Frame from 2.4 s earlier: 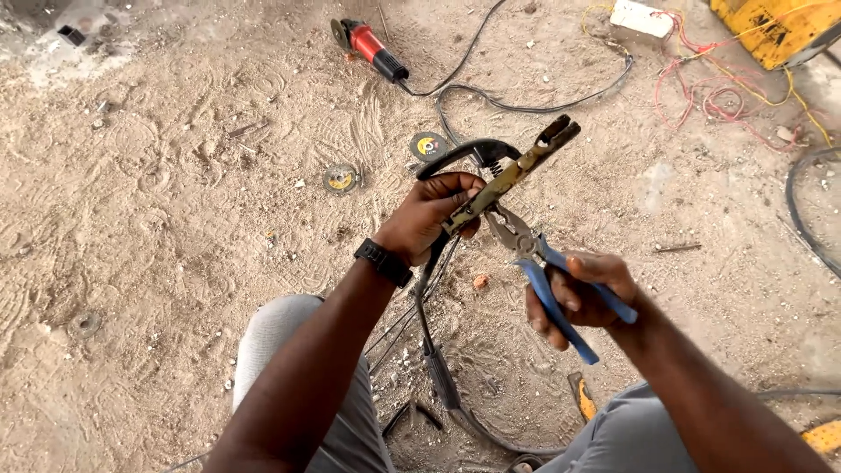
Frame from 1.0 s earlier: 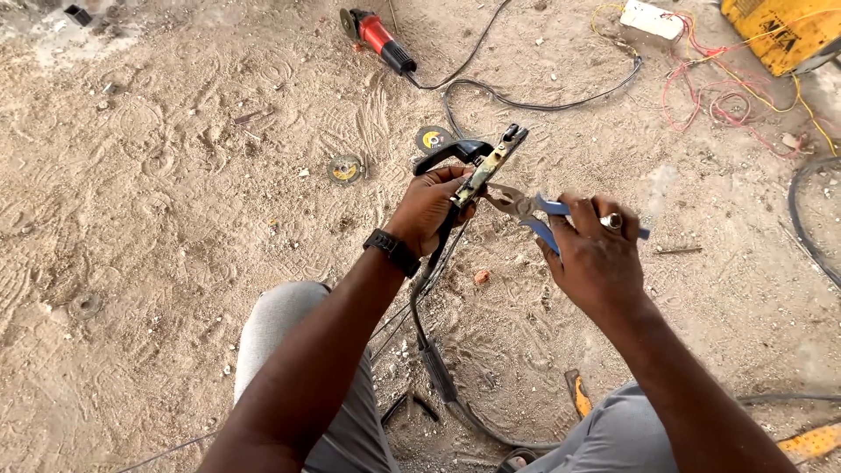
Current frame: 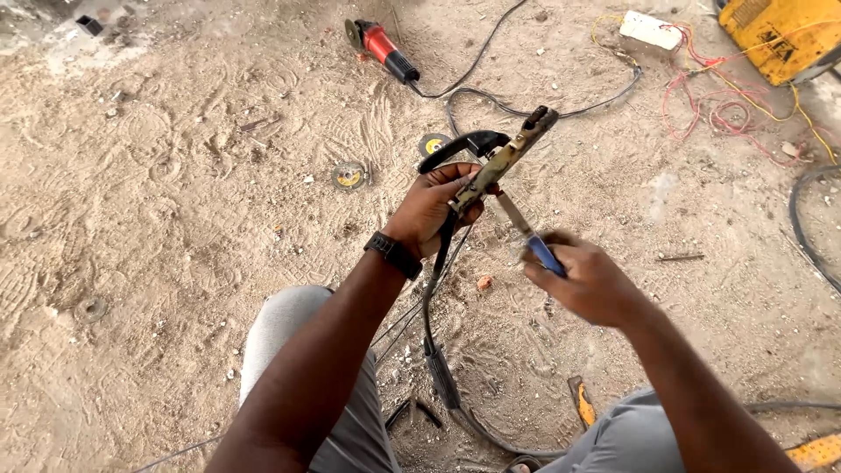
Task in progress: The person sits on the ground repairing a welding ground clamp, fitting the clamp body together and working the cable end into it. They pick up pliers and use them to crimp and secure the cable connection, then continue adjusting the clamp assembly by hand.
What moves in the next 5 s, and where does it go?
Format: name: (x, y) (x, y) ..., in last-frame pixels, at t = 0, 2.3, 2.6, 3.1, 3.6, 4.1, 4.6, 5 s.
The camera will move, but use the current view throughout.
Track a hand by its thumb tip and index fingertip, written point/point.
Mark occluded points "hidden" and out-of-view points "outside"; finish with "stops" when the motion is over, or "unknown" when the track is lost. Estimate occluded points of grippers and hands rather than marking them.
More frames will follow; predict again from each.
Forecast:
black and brass welding clamp with cable: (491, 171) hidden (478, 130) (500, 157) (516, 168) (530, 178) (556, 172) (560, 178)
blue-handled pliers: (534, 242) hidden (504, 305) (484, 330) stops
left hand: (472, 172)/(485, 171) (525, 179)/(535, 174) (494, 175)/(512, 176) (483, 176)/(491, 172) (502, 188)/(512, 187) (511, 205)/(525, 195) (537, 214)/(545, 196) (541, 220)/(549, 201)
right hand: (526, 274)/(528, 273) (535, 321)/(532, 309) (540, 343)/(534, 336) (520, 200)/(525, 181) (519, 199)/(520, 198) (539, 196)/(516, 198) (561, 210)/(547, 198) (564, 215)/(553, 202)

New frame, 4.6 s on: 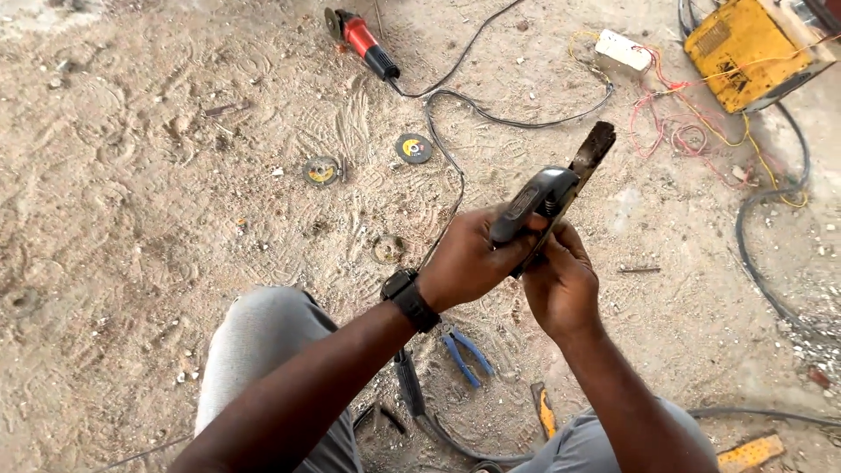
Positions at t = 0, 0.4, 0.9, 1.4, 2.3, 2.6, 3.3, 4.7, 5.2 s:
black and brass welding clamp with cable: (552, 200) (557, 207) (560, 204) (559, 197) (556, 201) (551, 192) (512, 197) (499, 190) (494, 200)
left hand: (534, 242)/(542, 224) (538, 249)/(547, 230) (533, 240)/(547, 227) (532, 242)/(546, 227) (529, 235)/(542, 221) (524, 228)/(536, 224) (503, 221)/(512, 211) (489, 210)/(497, 202) (487, 213)/(493, 208)
right hand: (553, 236)/(540, 224) (557, 243)/(546, 229) (567, 241)/(540, 229) (557, 244)/(546, 228) (555, 240)/(540, 229) (560, 224)/(537, 216) (525, 214)/(506, 215) (511, 214)/(502, 214) (511, 212)/(496, 220)

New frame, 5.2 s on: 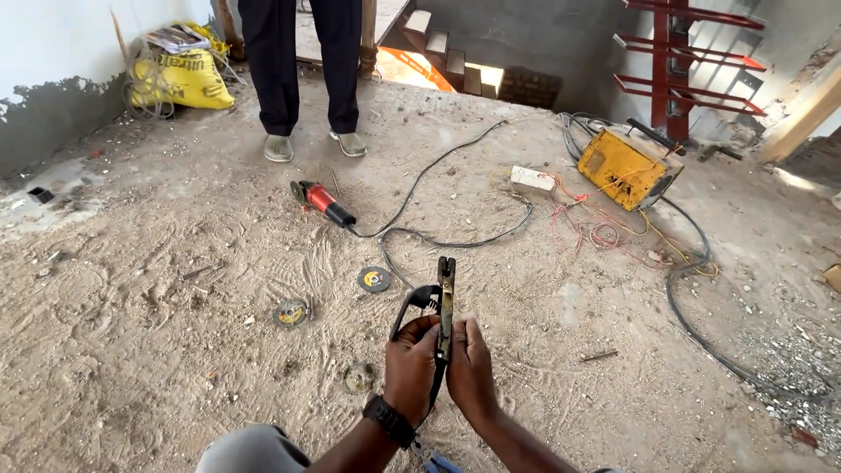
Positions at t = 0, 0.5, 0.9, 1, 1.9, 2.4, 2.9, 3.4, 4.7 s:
black and brass welding clamp with cable: (443, 315) (437, 313) (437, 312) (439, 314) (445, 316) (438, 312) (455, 306) (447, 275) (418, 265)
blue-handled pliers: (439, 464) (439, 464) (439, 464) (439, 464) (439, 464) (439, 464) (439, 464) (439, 464) (465, 344)
left hand: (438, 327)/(444, 323) (434, 325)/(439, 319) (432, 322)/(440, 318) (434, 323)/(442, 320) (438, 325)/(447, 326) (432, 321)/(440, 319) (443, 314)/(451, 313) (432, 294)/(440, 286) (411, 276)/(416, 269)
right hand: (458, 323)/(450, 333) (451, 327)/(444, 332) (449, 322)/(443, 330) (452, 322)/(446, 332) (455, 326)/(449, 338) (450, 322)/(441, 334) (466, 314)/(453, 321) (461, 299)/(452, 313) (466, 372)/(457, 356)

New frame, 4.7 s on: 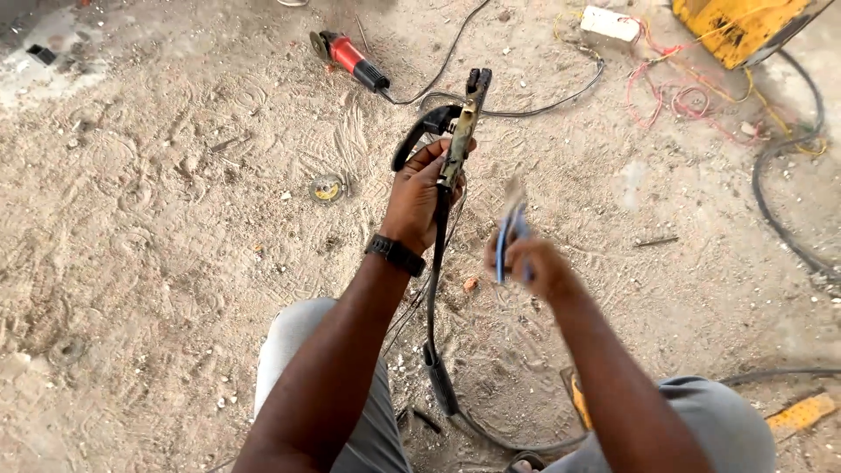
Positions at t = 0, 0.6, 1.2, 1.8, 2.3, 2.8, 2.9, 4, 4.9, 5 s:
black and brass welding clamp with cable: (459, 137) (464, 143) (464, 158) (463, 161) (474, 168) (475, 167) (477, 168) (438, 165) (459, 168) (460, 172)
blue-handled pliers: (511, 234) (541, 190) (527, 195) (523, 203) (509, 234) (526, 238) (527, 237) (488, 202) (521, 202) (522, 202)
left hand: (448, 151)/(456, 142) (458, 161)/(459, 162) (454, 159)/(458, 174) (459, 168)/(460, 176) (465, 180)/(467, 184) (448, 170)/(463, 170) (451, 177)/(465, 170) (426, 170)/(438, 168) (448, 172)/(457, 175) (448, 174)/(457, 179)
right hand: (504, 258)/(496, 240) (561, 230)/(555, 193) (550, 225)/(540, 192) (543, 228)/(535, 201) (524, 272)/(513, 263) (551, 272)/(531, 271) (550, 275)/(529, 274) (494, 202)/(503, 201) (535, 244)/(532, 214) (537, 244)/(531, 210)

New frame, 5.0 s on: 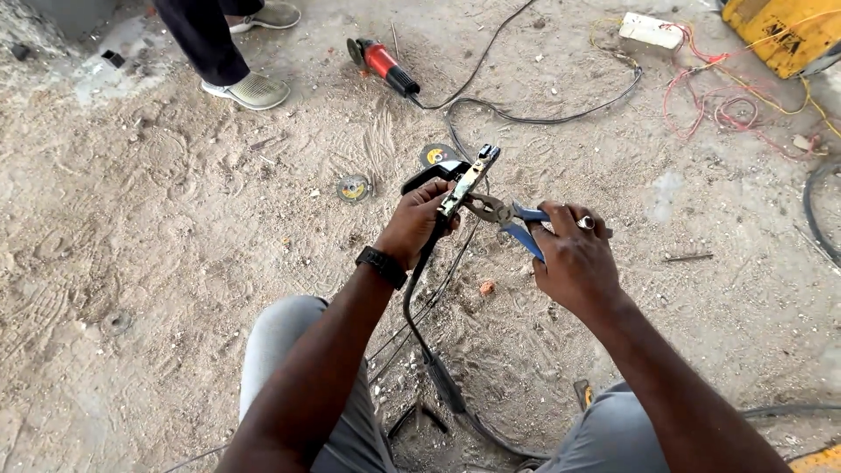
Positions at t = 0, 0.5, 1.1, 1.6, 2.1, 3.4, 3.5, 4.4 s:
black and brass welding clamp with cable: (463, 185) (471, 194) (467, 181) (462, 188) (472, 203) (490, 167) (503, 175) (537, 188)
blue-handled pliers: (518, 221) (514, 253) (514, 237) (520, 225) (515, 255) (547, 211) (547, 212) (550, 230)
left hand: (450, 187)/(459, 193) (458, 198)/(467, 198) (449, 186)/(457, 181) (448, 185)/(457, 187) (461, 204)/(470, 206) (482, 199)/(486, 172) (485, 206)/(492, 166) (508, 224)/(500, 185)
right hand: (539, 264)/(535, 228) (538, 290)/(523, 287) (526, 283)/(512, 259) (538, 270)/(537, 235) (533, 293)/(534, 279) (533, 230)/(519, 221) (533, 227)/(518, 218) (541, 203)/(523, 203)

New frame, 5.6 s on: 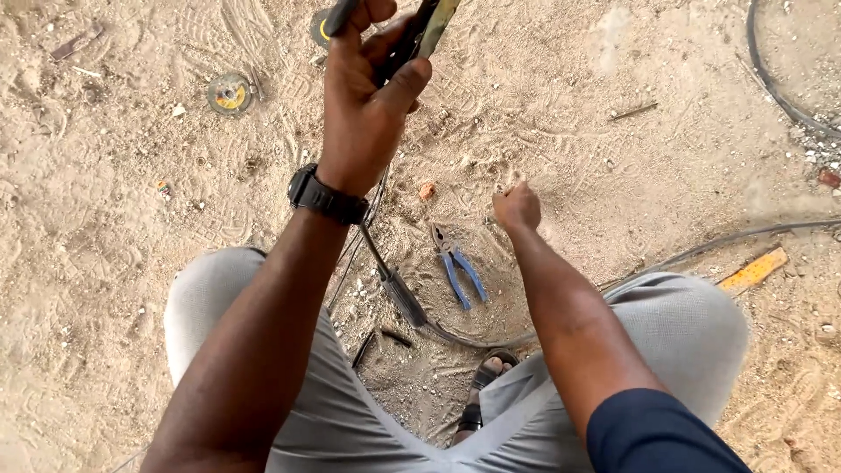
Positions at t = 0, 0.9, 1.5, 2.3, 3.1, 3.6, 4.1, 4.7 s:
black and brass welding clamp with cable: (420, 26) (414, 36) (415, 9) (375, 2) (364, 18) (365, 14) stops
small metal screw: hidden hidden hidden (576, 115) hidden hidden (445, 65) hidden
left hand: (420, 65)/(385, 4) (420, 64)/(386, 10) (413, 55)/(378, 11) (373, 59)/(346, 27) (369, 53)/(342, 26) (361, 62)/(331, 33) (363, 54)/(339, 31) (367, 61)/(340, 40)
right hand: (498, 199)/(509, 202) (493, 219)/(497, 213) (497, 197)/(506, 196) (580, 146)/(593, 125) (470, 144)/(471, 143) (456, 182)/(457, 181) (444, 77)/(455, 67) outside

